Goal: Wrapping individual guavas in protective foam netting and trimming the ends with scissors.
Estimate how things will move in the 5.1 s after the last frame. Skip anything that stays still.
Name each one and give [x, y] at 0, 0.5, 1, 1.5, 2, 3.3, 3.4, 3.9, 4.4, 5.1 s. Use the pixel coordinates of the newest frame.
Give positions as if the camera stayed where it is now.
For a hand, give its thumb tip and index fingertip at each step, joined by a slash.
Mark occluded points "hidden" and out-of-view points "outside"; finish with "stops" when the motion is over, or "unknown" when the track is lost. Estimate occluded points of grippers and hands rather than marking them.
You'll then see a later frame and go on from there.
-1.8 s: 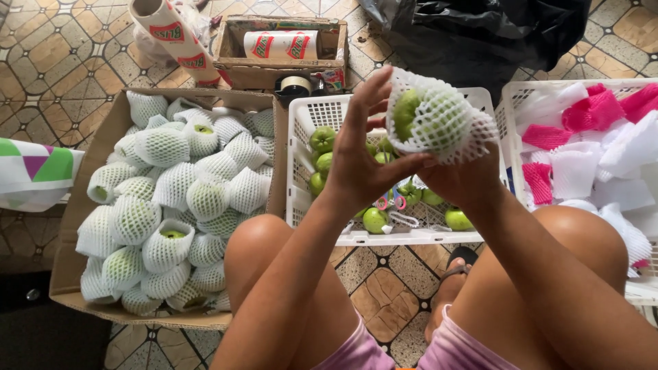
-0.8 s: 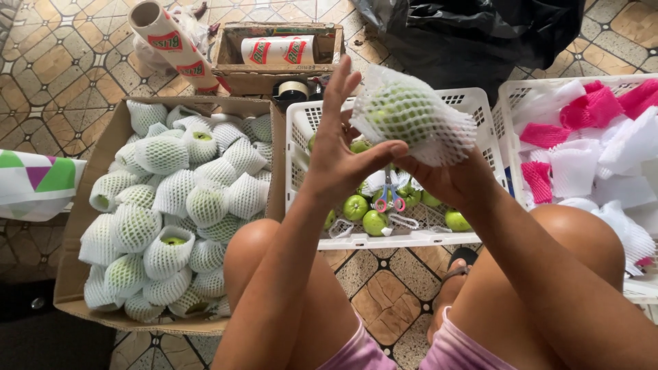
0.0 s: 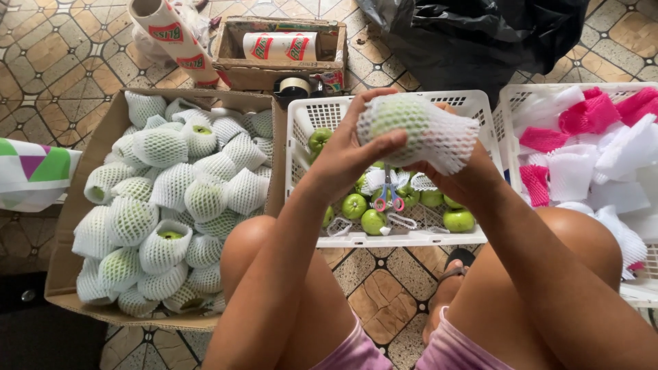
green guava in white foam net: [413, 131] [402, 125] [355, 98] [339, 96] [337, 95] [341, 92] [346, 92] [349, 93] [348, 94] [361, 100]
blue-handled scissors: [388, 187] [388, 187] [388, 187] [384, 179] [389, 177] [392, 172] [396, 170] [395, 156] stops
left hand: [399, 136]/[398, 89] [356, 88]/[374, 89] [301, 85]/[341, 83] [290, 81]/[314, 75] [301, 74]/[322, 82] [353, 98]/[316, 68] [363, 101]/[324, 68] [371, 103]/[326, 65] [367, 100]/[325, 65] [381, 110]/[339, 70]
right hand: [423, 124]/[420, 117] [415, 115]/[407, 106] [465, 93]/[464, 92] [385, 199]/[399, 192] [392, 196]/[400, 192] [399, 221]/[376, 195] [403, 215]/[378, 193] [399, 202]/[384, 198] [392, 204]/[391, 200] [407, 203]/[378, 194]

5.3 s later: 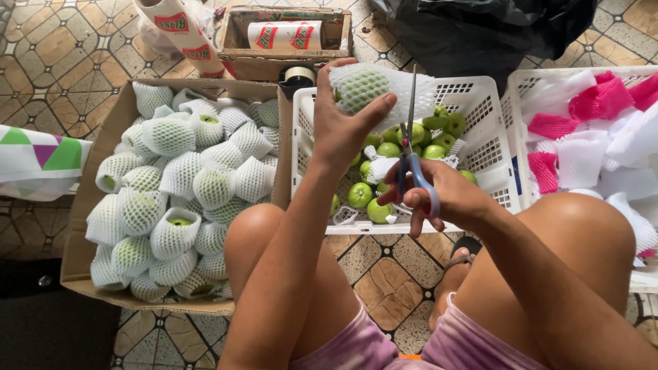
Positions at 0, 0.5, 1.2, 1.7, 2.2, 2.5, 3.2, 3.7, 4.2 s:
green guava in white foam net: [374, 92] [368, 88] [374, 92] [374, 91] [370, 91] [342, 77] [338, 79] [334, 79] [329, 80]
blue-handled scissors: [406, 146] [401, 143] [402, 142] [405, 142] [404, 143] [397, 163] [399, 162] [397, 176] [385, 183]
left hand: [393, 104]/[354, 62] [387, 99]/[348, 57] [391, 104]/[354, 62] [391, 102]/[354, 62] [386, 100]/[350, 63] [352, 79]/[321, 58] [350, 81]/[316, 58] [345, 80]/[311, 59] [339, 80]/[304, 58]
right hand: [412, 197]/[389, 183] [385, 193]/[384, 183] [409, 185]/[386, 187] [406, 187]/[389, 188] [404, 185]/[395, 193] [407, 210]/[385, 207] [417, 218]/[389, 207] [413, 235]/[388, 211] [392, 241]/[392, 225]

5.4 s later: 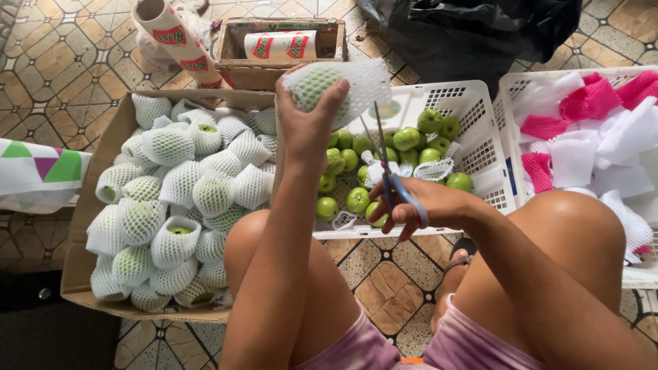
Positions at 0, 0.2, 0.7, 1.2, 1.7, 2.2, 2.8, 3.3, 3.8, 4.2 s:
green guava in white foam net: [332, 88] [346, 97] [358, 100] [352, 100] [350, 95] [320, 85] [308, 72] [329, 88] [334, 90] [335, 93]
blue-handled scissors: [386, 169] [393, 159] [394, 153] [390, 148] [391, 147] [381, 164] [407, 129] [391, 158] [384, 144] [384, 144]
left hand: [343, 89]/[309, 71] [361, 96]/[324, 72] [377, 107]/[336, 71] [374, 106]/[332, 69] [371, 91]/[331, 66] [308, 66]/[306, 68] [283, 59]/[296, 68] [336, 84]/[318, 80] [353, 89]/[312, 69] [357, 87]/[310, 64]
right hand: [399, 215]/[373, 199] [398, 200]/[374, 184] [399, 190]/[374, 179] [391, 187]/[381, 196] [379, 186]/[382, 192] [367, 204]/[365, 202] [395, 181]/[388, 174] [383, 204]/[378, 189] [375, 192]/[376, 187] [375, 189]/[377, 188]

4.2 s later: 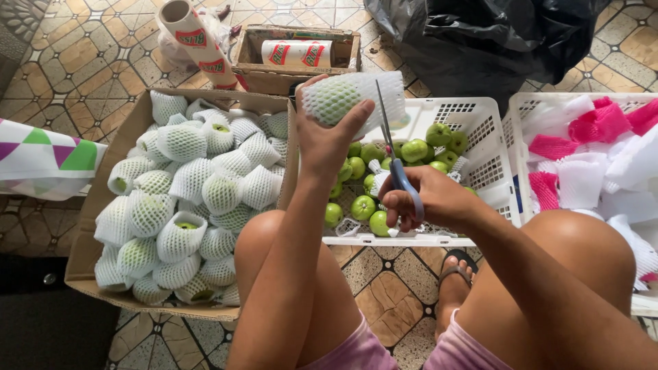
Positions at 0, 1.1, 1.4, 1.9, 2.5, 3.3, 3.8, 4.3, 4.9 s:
green guava in white foam net: [347, 103] [349, 99] [352, 104] [334, 95] [356, 104] [372, 109] [369, 107] [371, 108] [350, 100]
blue-handled scissors: [393, 156] [396, 151] [398, 158] [418, 170] [411, 159] [409, 145] [407, 144] [410, 144] [403, 158]
left hand: [369, 99]/[323, 72] [375, 103]/[338, 80] [373, 102]/[335, 80] [354, 92]/[313, 75] [378, 102]/[337, 79] [397, 111]/[354, 78] [394, 112]/[352, 79] [395, 113]/[354, 78] [368, 101]/[328, 76]
right hand: [381, 201]/[383, 200] [385, 192]/[393, 199] [395, 199]/[386, 200] [437, 227]/[417, 223] [408, 206]/[402, 204] [400, 190]/[395, 187] [393, 186]/[396, 194] [398, 186]/[395, 190] [394, 210]/[393, 210]

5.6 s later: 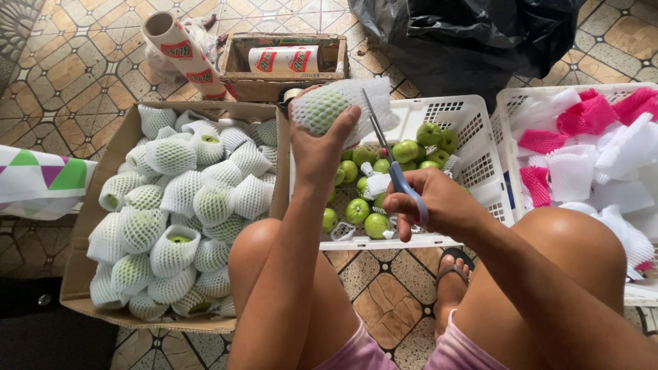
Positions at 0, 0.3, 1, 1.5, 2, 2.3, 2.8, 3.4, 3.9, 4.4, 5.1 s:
green guava in white foam net: [336, 110] [343, 112] [349, 116] [352, 117] [309, 107] [304, 104] [326, 107] [342, 112] stops
blue-handled scissors: [389, 158] [391, 155] [393, 152] [395, 152] [393, 158] [375, 184] [383, 167] [387, 159] stops
left hand: [356, 109]/[317, 88] [363, 114]/[323, 87] [372, 121]/[331, 87] [373, 123]/[335, 87] [322, 100]/[286, 89] [313, 98]/[283, 92] [347, 107]/[300, 82] [368, 118]/[321, 80] [364, 115]/[325, 84] [362, 117]/[325, 88] [351, 112]/[327, 102]
right hand: [382, 202]/[383, 206] [383, 199]/[383, 203] [383, 195]/[383, 202] [384, 195]/[381, 197] [383, 204]/[377, 203] [378, 234]/[374, 227] [378, 204]/[379, 212] [382, 188]/[386, 207] [384, 186]/[385, 203] [383, 191]/[386, 203] [382, 197]/[384, 204]

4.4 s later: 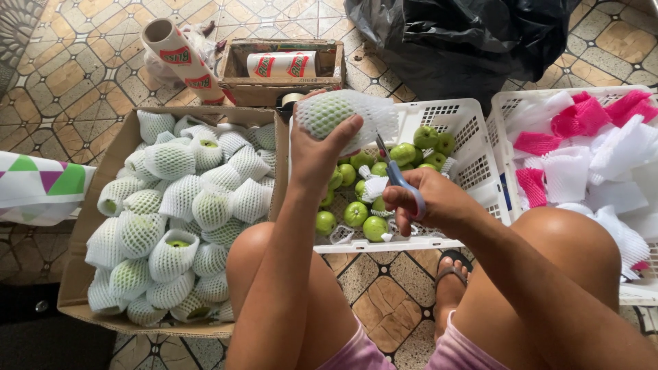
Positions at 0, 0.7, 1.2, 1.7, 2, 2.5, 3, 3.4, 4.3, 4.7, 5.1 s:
green guava in white foam net: [339, 117] [339, 118] [320, 115] [322, 115] [337, 118] [344, 122] [360, 123] [353, 120] [342, 117] [344, 118] [348, 118]
blue-handled scissors: [388, 159] [389, 162] [387, 187] [424, 177] [402, 179] [401, 165] [396, 156] [393, 153] [392, 161] [392, 161] [393, 156]
left hand: [360, 120]/[325, 91] [350, 115]/[326, 105] [328, 108]/[312, 107] [331, 107]/[307, 106] [354, 111]/[319, 107] [363, 115]/[326, 107] [383, 119]/[339, 100] [376, 117]/[335, 97] [362, 113]/[323, 98] [363, 115]/[326, 98] [367, 116]/[331, 100]
right hand: [382, 192]/[385, 205] [380, 198]/[383, 206] [388, 238]/[384, 225] [449, 245]/[423, 226] [411, 230]/[410, 225] [403, 212]/[401, 211] [387, 201]/[386, 194] [386, 195]/[388, 196] [387, 205]/[390, 205] [387, 202]/[391, 204] [389, 197]/[389, 199]

